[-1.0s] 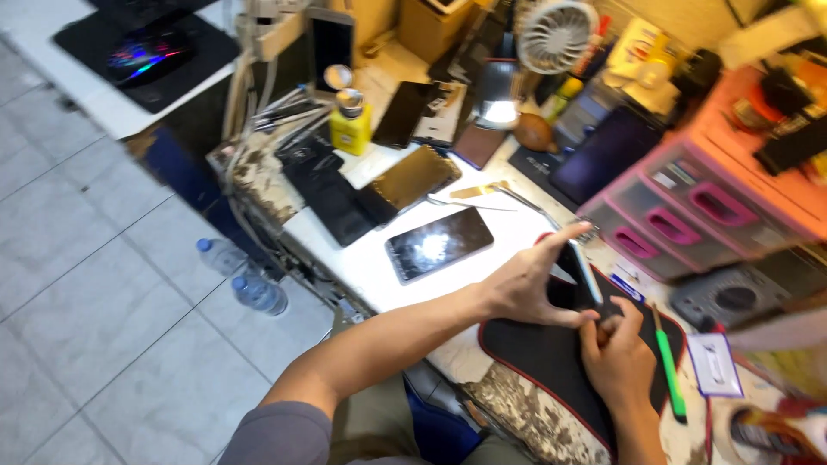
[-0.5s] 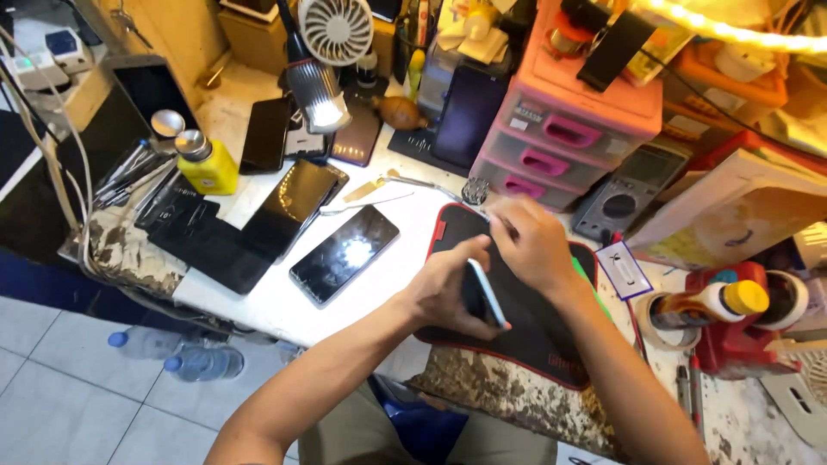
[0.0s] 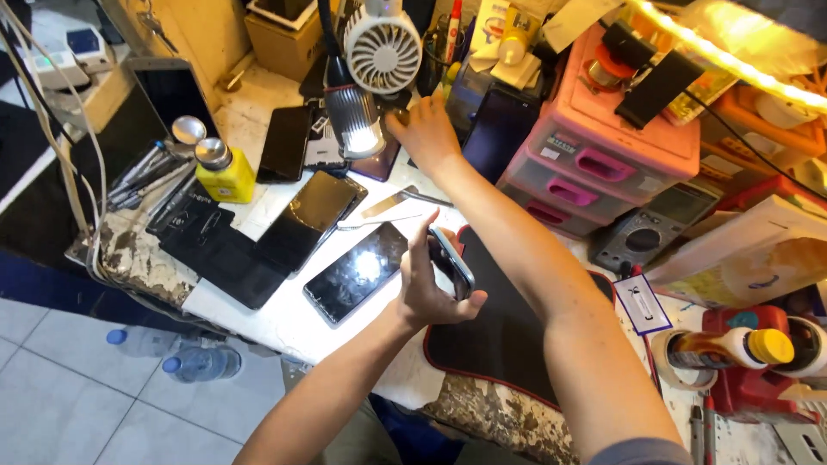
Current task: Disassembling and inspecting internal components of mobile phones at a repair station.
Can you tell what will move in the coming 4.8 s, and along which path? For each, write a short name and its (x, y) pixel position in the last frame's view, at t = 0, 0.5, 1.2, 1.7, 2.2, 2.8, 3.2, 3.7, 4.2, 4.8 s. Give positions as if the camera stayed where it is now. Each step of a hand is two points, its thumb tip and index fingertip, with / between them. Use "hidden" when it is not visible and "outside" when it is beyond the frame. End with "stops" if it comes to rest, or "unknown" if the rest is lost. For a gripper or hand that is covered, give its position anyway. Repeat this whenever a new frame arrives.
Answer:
black smartphone with light blue edge: (448, 262) (494, 284) (497, 267) (474, 259) (474, 262) (499, 280) (497, 278) (495, 280) (491, 276) (481, 276)
brown bulb-shaped tool with yellow end: (399, 118) (595, 198) (569, 270) (536, 246) (547, 267) (560, 301) (565, 287) (541, 269) (559, 280) (548, 290)
left hand: (491, 298)/(433, 210) (522, 317)/(492, 238) (530, 281)/(478, 217) (507, 264)/(450, 211) (506, 280)/(460, 211) (528, 302)/(491, 235) (528, 298)/(488, 231) (529, 294)/(485, 230) (521, 291)/(494, 227) (511, 274)/(489, 250)
right hand: (412, 124)/(400, 117) (578, 211)/(579, 184) (540, 261)/(533, 263) (511, 237)/(500, 244) (511, 262)/(504, 259) (583, 269)/(559, 297) (594, 255)/(560, 273) (571, 238)/(535, 252) (594, 259)/(555, 268) (597, 277)/(562, 283)

